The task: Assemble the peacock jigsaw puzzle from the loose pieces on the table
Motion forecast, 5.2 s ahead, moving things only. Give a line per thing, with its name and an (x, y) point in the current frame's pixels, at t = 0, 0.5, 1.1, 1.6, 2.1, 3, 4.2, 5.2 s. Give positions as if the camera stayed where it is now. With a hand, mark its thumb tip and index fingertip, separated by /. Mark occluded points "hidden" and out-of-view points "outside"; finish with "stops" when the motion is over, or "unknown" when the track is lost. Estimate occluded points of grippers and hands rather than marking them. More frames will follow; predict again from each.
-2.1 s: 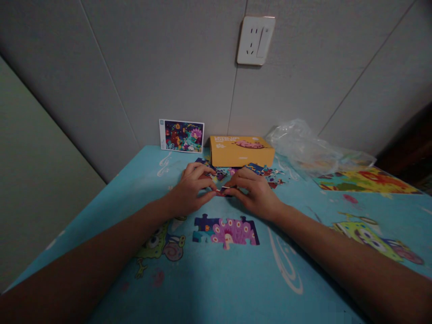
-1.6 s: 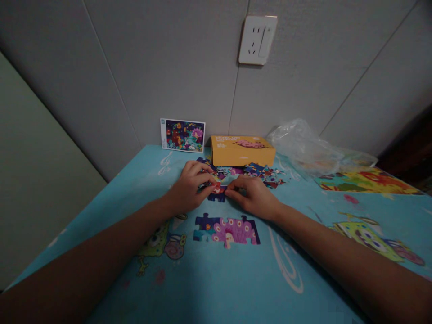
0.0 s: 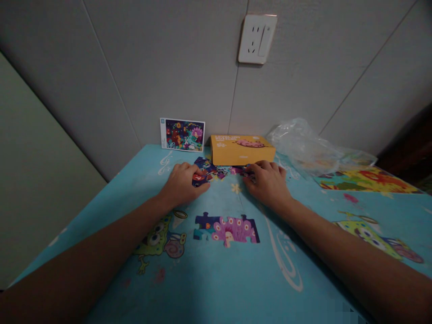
blue puzzle piece with yellow streak: hidden (243, 177) (226, 189) (224, 189) (222, 181) (223, 180) (220, 184) (199, 178)
left hand: (207, 183)/(201, 177) (208, 185)/(203, 176) (216, 191)/(222, 181) (214, 188)/(215, 192) (212, 182)/(212, 187) (213, 184)/(221, 175) (214, 191)/(215, 176) (205, 184)/(202, 174)
right hand: (246, 177)/(247, 171) (236, 180)/(239, 174) (227, 203)/(227, 192) (225, 200)/(220, 180) (228, 187)/(228, 169) (232, 185)/(236, 194) (232, 186)/(228, 184) (250, 175)/(254, 171)

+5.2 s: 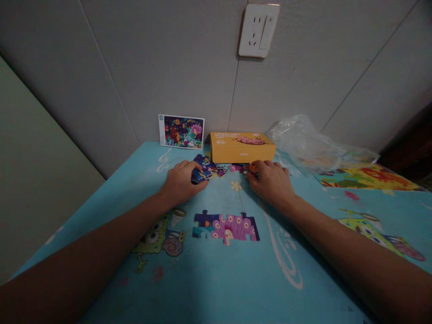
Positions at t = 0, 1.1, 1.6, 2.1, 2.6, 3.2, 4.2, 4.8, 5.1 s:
peach and dark puzzle piece: (253, 167) (223, 181) (222, 181) (221, 179) (218, 183) (213, 168) (210, 166) stops
teal and orange yellow-backed puzzle piece: hidden hidden hidden hidden hidden hidden (237, 171) (233, 180) (230, 180)
left hand: (205, 181)/(201, 172) (218, 188)/(216, 176) (217, 189)/(214, 176) (214, 185)/(212, 174) (209, 178)/(209, 178) (207, 171)/(212, 168) (215, 202)/(216, 187) (216, 201)/(215, 192) (217, 202)/(219, 189)
right hand: (250, 172)/(254, 169) (226, 196)/(221, 173) (226, 195)/(219, 173) (229, 190)/(220, 173) (225, 195)/(217, 177) (223, 194)/(222, 172) (236, 176)/(237, 166) (237, 174)/(237, 179) (234, 178)/(235, 184)

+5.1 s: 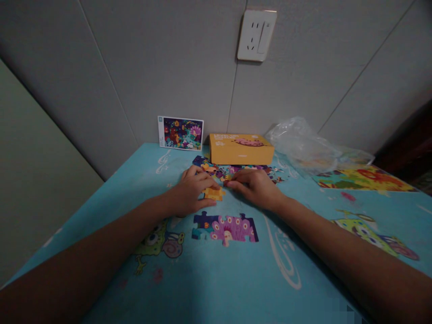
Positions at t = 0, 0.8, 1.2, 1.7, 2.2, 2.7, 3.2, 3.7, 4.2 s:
purple, teal and white puzzle piece: hidden hidden (248, 175) (245, 170) (232, 178) (232, 178) hidden hidden hidden
pale green and white puzzle piece: hidden hidden hidden hidden hidden (248, 169) (234, 179) stops
light blue spotted puzzle piece: hidden hidden hidden hidden hidden hidden hidden (263, 169) (250, 164)
left hand: (216, 204)/(218, 191) (214, 197)/(217, 198) (212, 195)/(217, 198) (212, 193)/(223, 184) (213, 201)/(220, 193) (213, 200)/(220, 193) (216, 197)/(227, 171) (213, 183)/(217, 178) (214, 193)/(221, 173)
right hand: (233, 180)/(234, 185) (245, 180)/(245, 174) (247, 178)/(247, 168) (245, 174)/(249, 165) (276, 159)/(271, 156) (248, 179)/(251, 170) (237, 177)/(235, 182) (265, 161)/(263, 161) (255, 162)/(256, 168)

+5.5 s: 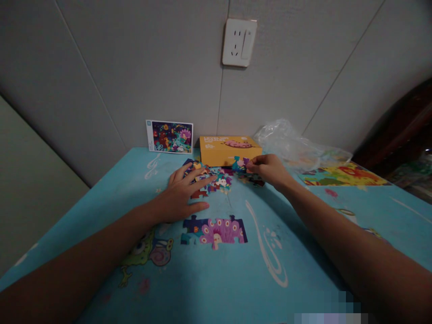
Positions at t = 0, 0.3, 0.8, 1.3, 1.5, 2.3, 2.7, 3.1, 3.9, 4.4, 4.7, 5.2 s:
teal and purple puzzle piece: (241, 165) (219, 190) stops
pink and teal peacock body piece: hidden hidden (244, 170) (222, 185) (223, 185) (214, 186) (211, 215) (219, 249) (217, 263) stops
left hand: (206, 205)/(214, 179) (208, 215)/(216, 191) (207, 212)/(216, 190) (208, 213)/(220, 179) (207, 209)/(220, 181) (207, 195)/(211, 173) (205, 203)/(211, 205) (205, 220)/(213, 224) (206, 221)/(206, 228) (206, 222)/(207, 228) (206, 223)/(208, 228) (207, 223)/(213, 228)
right hand: (245, 168)/(248, 173) (228, 183)/(231, 184) (246, 174)/(245, 170) (224, 178)/(224, 172) (225, 176)/(224, 172) (221, 189)/(218, 184) (217, 215)/(215, 209) (228, 250)/(223, 241) (225, 256)/(216, 249) (224, 254)/(219, 249) (219, 256)/(226, 247) (217, 252)/(233, 245)

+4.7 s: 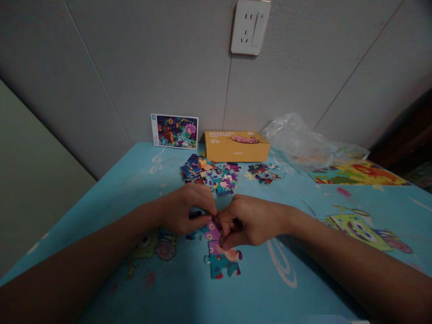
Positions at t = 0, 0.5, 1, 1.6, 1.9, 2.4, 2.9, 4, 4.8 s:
left hand: (211, 219)/(214, 225) (213, 219)/(219, 225) (211, 220)/(215, 225) (210, 219)/(216, 226) (211, 220)/(216, 226) (212, 220)/(220, 225) (213, 239)/(217, 249) (217, 295)/(204, 251) (223, 253)/(201, 244)
right hand: (225, 253)/(232, 244) (223, 249)/(239, 242) (222, 248)/(237, 241) (218, 244)/(232, 236) (219, 245)/(236, 236) (218, 245)/(241, 238) (231, 237)/(251, 236) (228, 236)/(247, 240) (231, 249)/(232, 249)

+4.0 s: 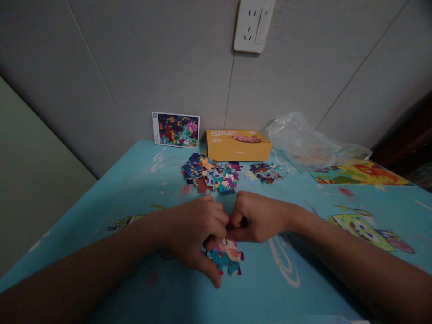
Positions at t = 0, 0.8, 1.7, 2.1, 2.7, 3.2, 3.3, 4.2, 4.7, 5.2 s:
dark purple patterned puzzle piece: hidden hidden (256, 165) (238, 166) (228, 169) hidden hidden hidden hidden hidden
light blue leaf-patterned puzzle piece: hidden hidden hidden hidden hidden hidden (265, 167) (225, 174) (214, 164) hidden
left hand: (220, 294)/(207, 250) (226, 252)/(204, 243) (165, 154)/(167, 153) (179, 148)/(184, 153) (217, 172)/(215, 181) (171, 153)/(176, 152) (168, 155)/(173, 153) (219, 172)/(223, 165) (205, 159)/(206, 159) (212, 169)/(209, 170)
right hand: (230, 235)/(250, 239) (234, 249)/(235, 249) (253, 171)/(260, 167) (246, 163)/(245, 165) (237, 164)/(237, 169) (259, 172)/(263, 168) (259, 173)/(261, 165) (230, 176)/(235, 175) (269, 163)/(269, 157) (255, 174)/(264, 169)

